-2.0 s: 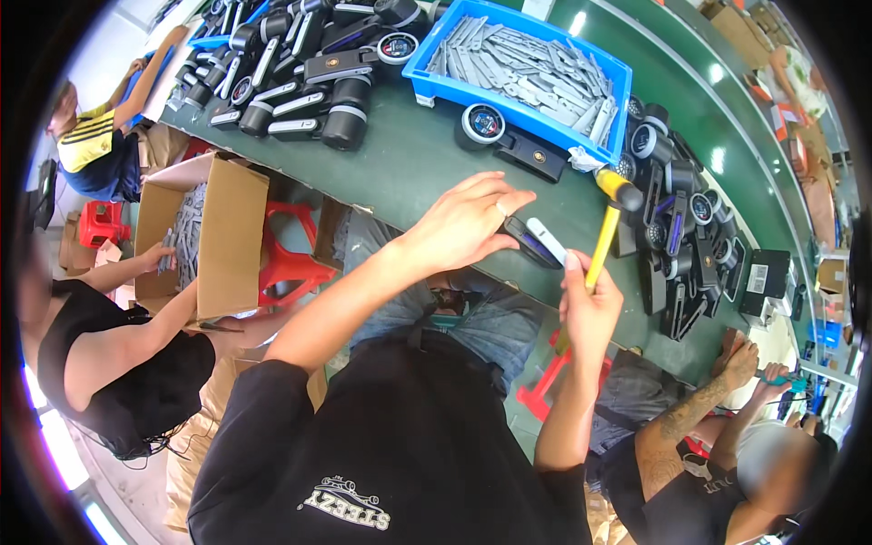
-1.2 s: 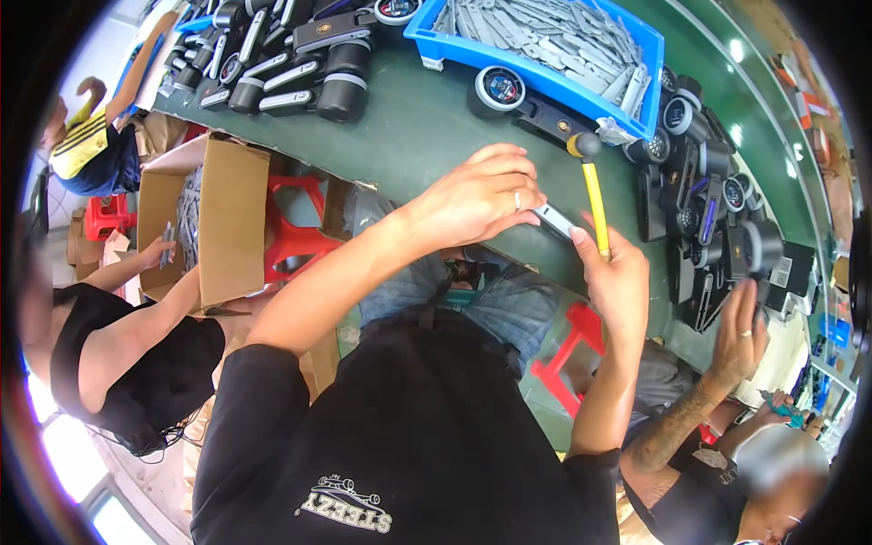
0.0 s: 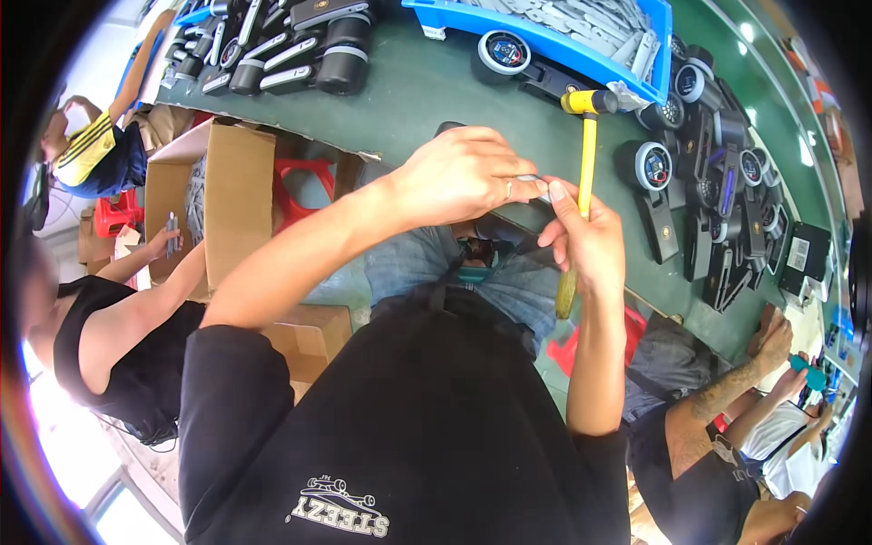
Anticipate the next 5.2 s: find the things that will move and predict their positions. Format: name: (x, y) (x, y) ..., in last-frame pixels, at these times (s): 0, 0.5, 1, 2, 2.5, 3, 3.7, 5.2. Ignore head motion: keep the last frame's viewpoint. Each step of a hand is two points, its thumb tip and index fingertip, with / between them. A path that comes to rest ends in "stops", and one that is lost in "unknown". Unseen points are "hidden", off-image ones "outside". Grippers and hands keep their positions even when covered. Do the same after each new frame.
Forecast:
yellow-handled mallet: (587, 170) (608, 268) (586, 264) (625, 234) (591, 224) (561, 222) (564, 209) (594, 179)
black handheld fan: (525, 187) (527, 187) (526, 188) (543, 156) (540, 156) (532, 158) (538, 159) outside
gray plastic cover strip: (537, 185) (547, 191) (544, 191) (521, 157) (521, 158) (505, 160) (513, 160) outside
left hand: (515, 198)/(539, 188) (515, 198)/(537, 185) (516, 196)/(535, 183) (498, 183)/(514, 155) (496, 181)/(513, 160) (501, 182)/(489, 98) (508, 180)/(497, 106) (511, 198)/(526, 129)
right hand: (554, 187)/(545, 186) (592, 304)/(600, 265) (576, 299)/(594, 257) (604, 280)/(623, 232) (579, 267)/(599, 223) (557, 270)/(575, 225) (546, 265)/(567, 217) (564, 207)/(561, 188)

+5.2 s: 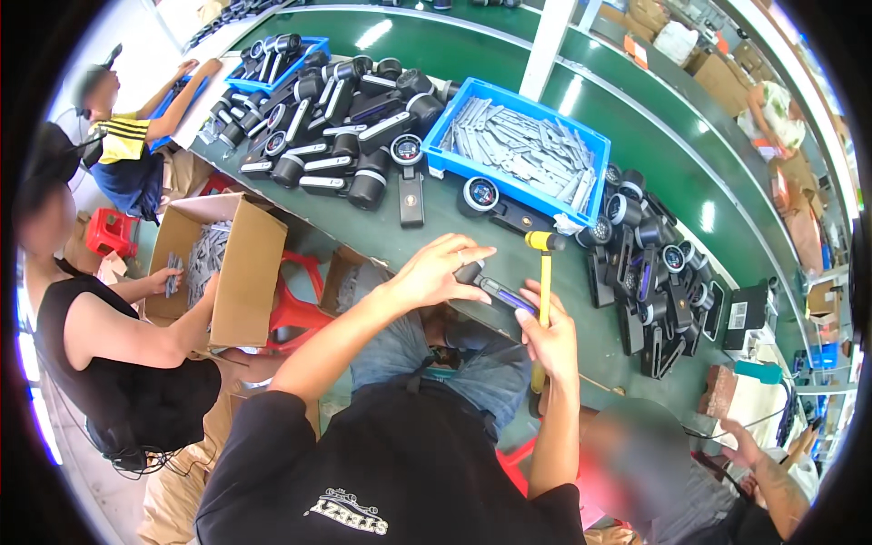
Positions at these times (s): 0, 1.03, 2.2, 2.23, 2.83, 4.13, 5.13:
yellow-handled mallet: (545, 289) (555, 300) (551, 297) (550, 297) (556, 294) (611, 325) (546, 282)
gray plastic cover strip: hidden (487, 119) (512, 293) (511, 292) (518, 298) (568, 330) (513, 288)
left hand: (482, 303)/(497, 252) (489, 135)/(488, 141) (495, 302)/(507, 261) (495, 302)/(507, 262) (494, 304)/(496, 284) (485, 255)/(471, 241) (496, 292)/(503, 268)
right hand: (522, 310)/(520, 297) (537, 306)/(540, 285) (532, 311)/(528, 296) (532, 310)/(529, 294) (530, 314)/(532, 298) (588, 332)/(587, 334) (529, 297)/(526, 287)

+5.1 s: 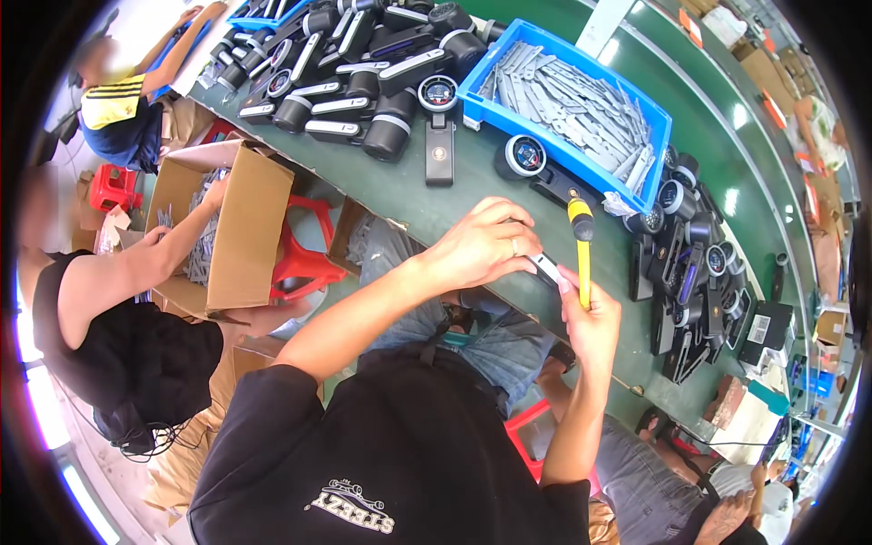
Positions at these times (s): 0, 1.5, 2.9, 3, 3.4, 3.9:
yellow-handled mallet: (583, 266) (596, 328) (591, 335) (586, 331) (567, 304) (566, 299)
gray plastic cover strip: (548, 268) (558, 278) (531, 270) (528, 269) (529, 253) (532, 252)
left hand: (529, 272)/(541, 247) (528, 278)/(554, 276) (504, 291)/(529, 274) (502, 291)/(524, 271) (503, 267)/(520, 251) (505, 267)/(523, 253)
right hand: (564, 281)/(561, 267) (593, 353)/(602, 322) (578, 367)/(593, 335) (575, 365)/(589, 332) (557, 337)/(585, 301) (559, 340)/(583, 308)

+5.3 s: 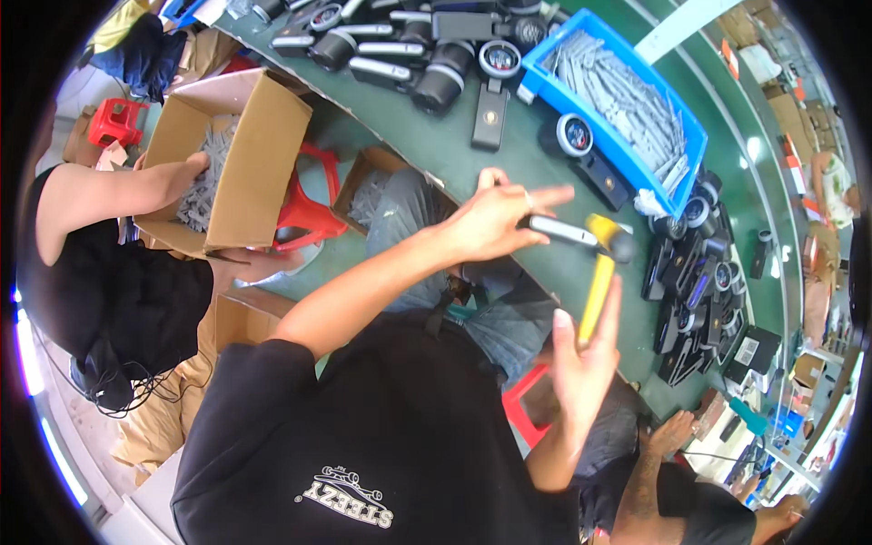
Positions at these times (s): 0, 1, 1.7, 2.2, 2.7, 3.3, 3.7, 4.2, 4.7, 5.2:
yellow-handled mallet: (597, 296) (668, 320) (709, 346) (626, 288) (645, 316) (625, 277) (622, 274) (631, 279) (631, 274) (632, 269)
black handheld fan: (579, 236) outside hidden hidden hidden hidden hidden hidden hidden hidden
gray plastic cover strip: (561, 229) outside hidden hidden hidden hidden hidden hidden hidden hidden
black handheld fan: hidden hidden (714, 288) (573, 246) (572, 247) (580, 253) (582, 261) (584, 263) (591, 266) (585, 260)
gray plastic cover strip: hidden hidden hidden hidden (649, 204) (590, 262) (588, 267) (591, 267) (599, 269) (594, 261)
left hand: (538, 245)/(560, 199) (404, 6)/outside (436, 45)/(444, 11) (653, 126)/(654, 108) (641, 182)/(636, 176) (569, 263)/(600, 234) (572, 264)/(585, 249) (572, 263)/(586, 249) (576, 267)/(599, 254) (576, 265)/(597, 267)
right hand: (572, 313)/(609, 283) (645, 319)/(663, 314) (679, 328)/(693, 326) (595, 291)/(606, 273) (619, 302)/(631, 283) (603, 282)/(599, 268) (599, 283)/(596, 269) (602, 277)/(591, 266) unknown

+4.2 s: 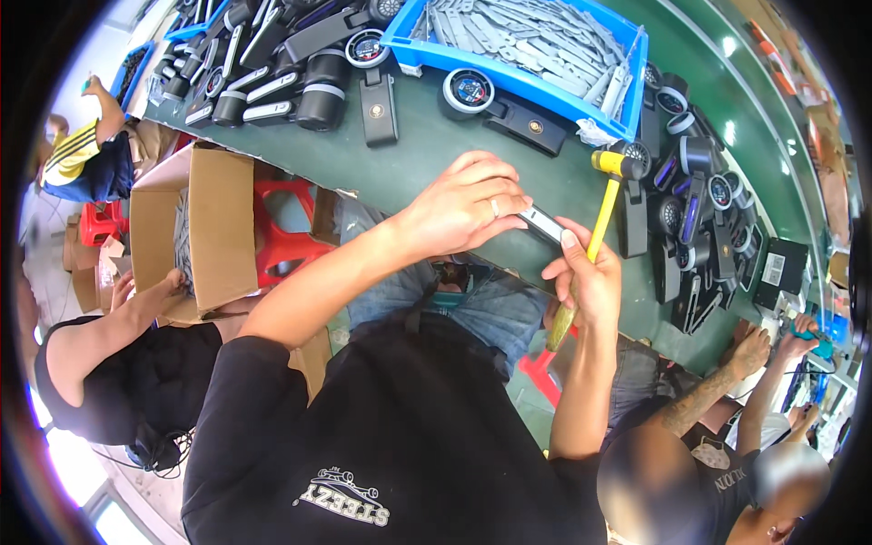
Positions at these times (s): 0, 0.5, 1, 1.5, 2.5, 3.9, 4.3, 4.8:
yellow-handled mallet: (602, 222) (601, 216) (599, 211) (603, 272) (611, 305) (582, 264) (563, 273) (512, 245)
black handheld fan: (535, 222) (539, 226) (540, 223) (540, 222) (543, 220) (507, 199) stops
gray plastic cover strip: (545, 223) (553, 230) (555, 230) (563, 234) (562, 228) (484, 204) (477, 205) (463, 203)
left hand: (518, 227)/(526, 207) (523, 231)/(542, 209) (525, 227)/(550, 222) (529, 230)/(550, 220) (524, 230)/(551, 219) (477, 216)/(494, 196) (480, 219)/(482, 156) (485, 222)/(479, 146)

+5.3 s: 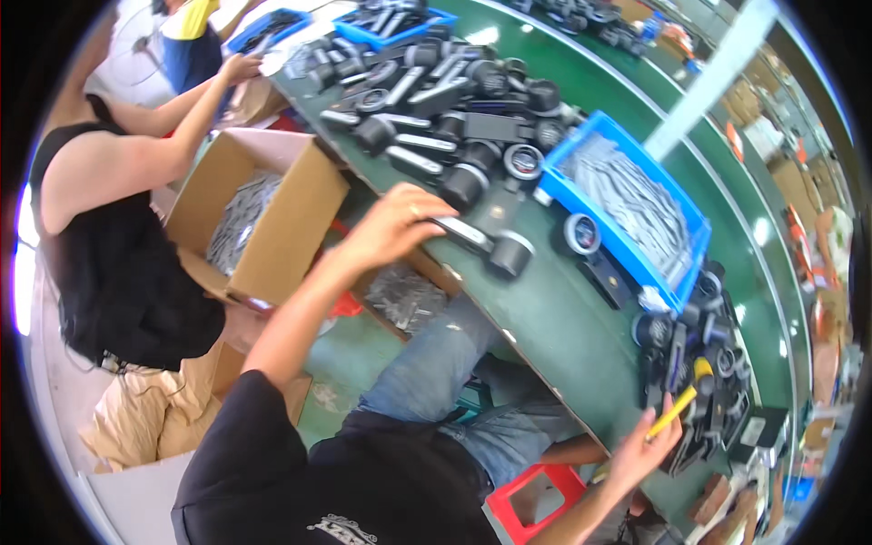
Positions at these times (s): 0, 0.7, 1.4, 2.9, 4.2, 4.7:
yellow-handled mallet: (673, 410) (693, 356) (607, 372) (641, 376) (629, 368) (624, 369)
black handheld fan: (482, 244) (505, 217) stops
gray plastic cover strip: (462, 229) (471, 199) stops
black handheld fan: hidden (680, 328) (567, 344) (581, 351) stops
left hand: (435, 236)/(448, 215) (442, 216)/(452, 188) (594, 171)/(603, 169) (567, 359)/(593, 328) (569, 361)/(584, 343) (568, 359)/(582, 343)
right hand: (647, 408)/(664, 393) (672, 367)/(687, 364) (579, 383)/(593, 364) (606, 379)/(604, 371) (599, 379)/(599, 368) (597, 376)/(586, 365)

